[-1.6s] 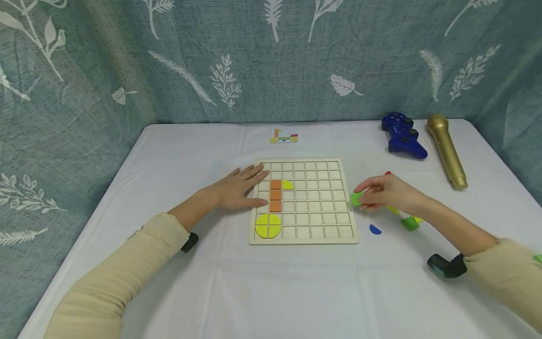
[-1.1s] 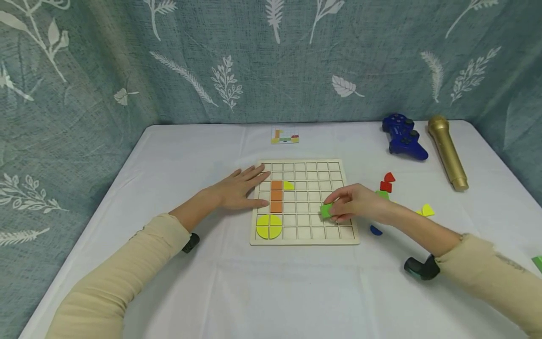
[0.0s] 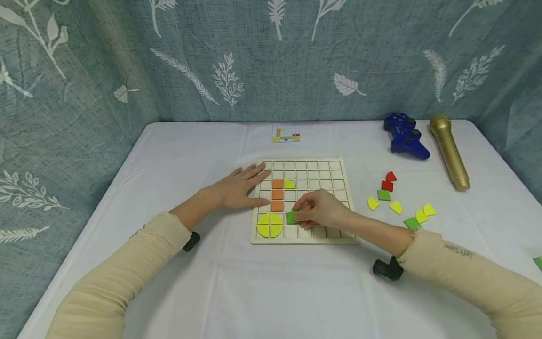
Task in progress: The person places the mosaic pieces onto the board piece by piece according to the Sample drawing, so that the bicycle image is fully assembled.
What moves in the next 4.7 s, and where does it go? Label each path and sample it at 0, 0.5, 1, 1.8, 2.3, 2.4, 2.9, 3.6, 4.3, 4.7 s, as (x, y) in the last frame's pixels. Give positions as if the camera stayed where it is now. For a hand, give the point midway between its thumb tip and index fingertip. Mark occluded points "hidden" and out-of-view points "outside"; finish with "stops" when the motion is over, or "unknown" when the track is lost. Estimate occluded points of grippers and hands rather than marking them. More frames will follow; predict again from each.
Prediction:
green square tile: (412, 223) (412, 223) (412, 223) (412, 223) (412, 223) (412, 223) (409, 218) (411, 218) (393, 202) (370, 200)
right hand: (282, 215) (283, 211) (299, 202) (360, 182) (384, 202) (386, 207) (388, 218) (386, 216) (379, 197) (357, 196)

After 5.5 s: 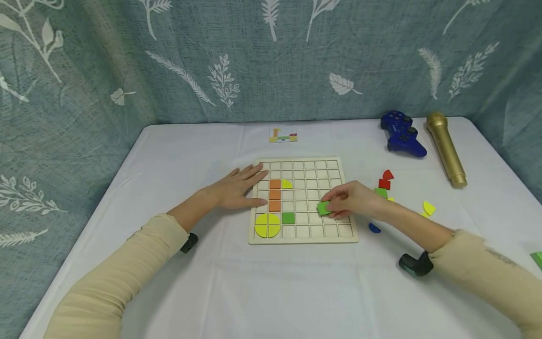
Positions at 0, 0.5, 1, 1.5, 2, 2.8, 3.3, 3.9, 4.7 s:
green square tile: (324, 208) (308, 214) (305, 215) (302, 217) stops
right hand: (313, 204) (297, 209) (293, 212) (292, 213) (291, 210) (332, 192) (371, 177) (370, 181) (360, 191)

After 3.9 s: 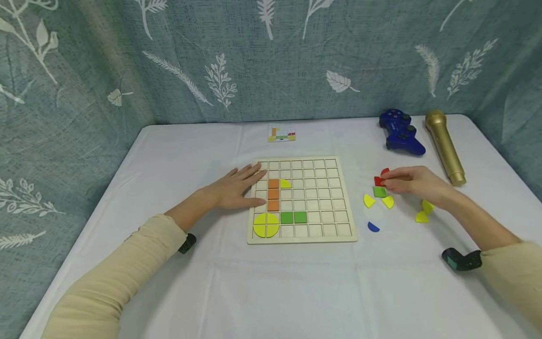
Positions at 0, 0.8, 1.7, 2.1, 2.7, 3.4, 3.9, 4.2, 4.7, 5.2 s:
green square tile: (379, 191) (377, 191) (369, 189) (348, 198) (324, 211) (314, 216) stops
right hand: (368, 180) (359, 189) (357, 185) (337, 195) (315, 208) (303, 213) (304, 210) (310, 205) (338, 202) (352, 221)

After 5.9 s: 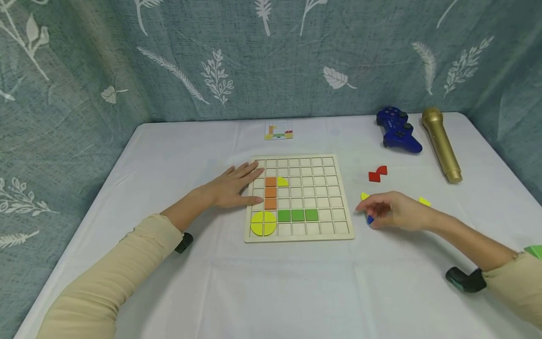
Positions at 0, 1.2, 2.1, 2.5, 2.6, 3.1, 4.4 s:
blue semicircle tile: (370, 219) (322, 220) (300, 230) (299, 228) stops
right hand: (349, 218) (311, 222) (290, 227) (290, 222) (290, 222) (289, 219) (371, 176)

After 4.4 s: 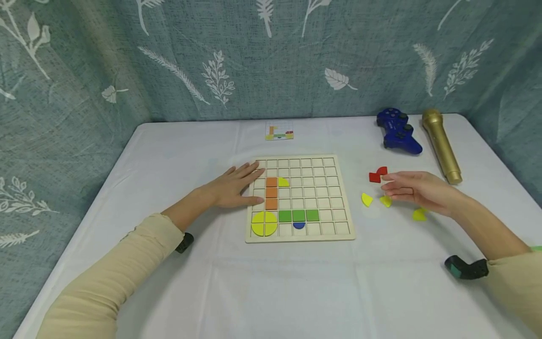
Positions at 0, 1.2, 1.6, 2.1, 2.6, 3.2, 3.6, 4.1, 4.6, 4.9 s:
yellow quarter-circle tile: (419, 216) (421, 219) (425, 218) (401, 205) (361, 203) (329, 212) (327, 213) stops
right hand: (372, 177) (401, 213) (400, 213) (384, 203) (347, 201) (315, 208) (315, 207) (310, 204) (310, 206) (318, 196)

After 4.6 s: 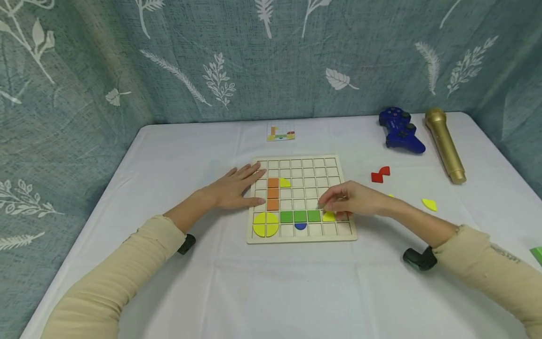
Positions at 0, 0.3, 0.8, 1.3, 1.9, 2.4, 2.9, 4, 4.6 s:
yellow quarter-circle tile: (430, 204) (430, 204) (430, 204) (430, 204) (429, 205) (431, 202) (423, 195) (345, 225) (330, 228)
right hand: (311, 206) (319, 197) (358, 177) (399, 174) (411, 193) (412, 197) (402, 194) (332, 222) (320, 227)

